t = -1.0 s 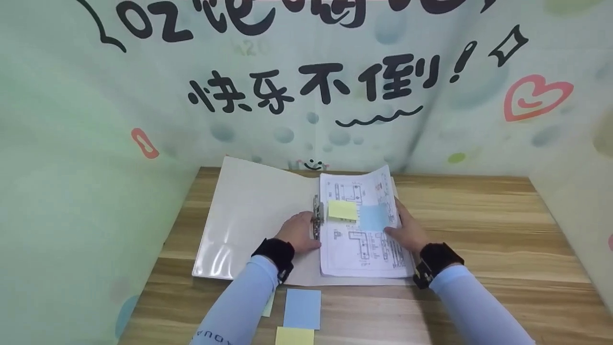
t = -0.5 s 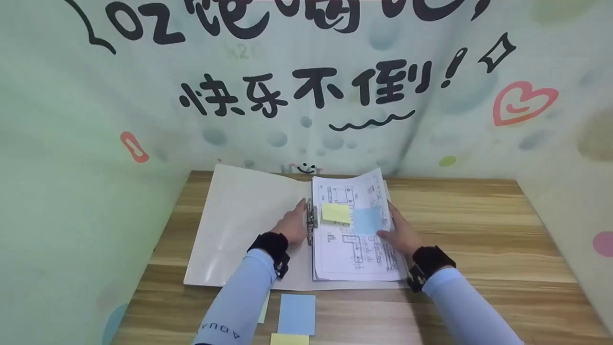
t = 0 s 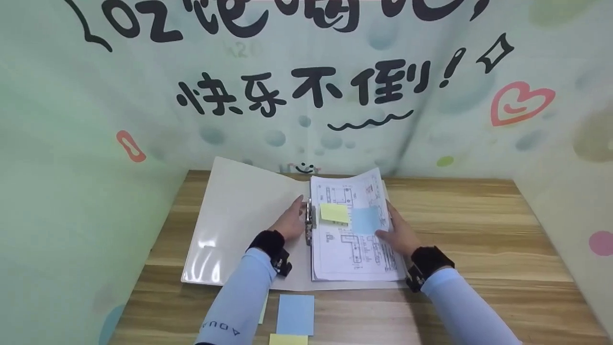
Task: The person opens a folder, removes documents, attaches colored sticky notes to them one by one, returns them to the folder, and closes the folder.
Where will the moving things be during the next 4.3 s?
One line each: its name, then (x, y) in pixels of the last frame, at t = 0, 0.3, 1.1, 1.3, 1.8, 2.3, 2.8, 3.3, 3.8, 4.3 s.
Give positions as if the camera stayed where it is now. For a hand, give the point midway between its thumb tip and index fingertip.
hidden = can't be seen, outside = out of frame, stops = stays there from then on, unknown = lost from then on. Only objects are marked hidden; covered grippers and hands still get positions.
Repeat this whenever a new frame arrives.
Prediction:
left hand: (300, 202) (301, 201) (307, 217) (305, 223) (300, 238) (301, 239) (296, 238) (214, 207) (215, 217) unknown

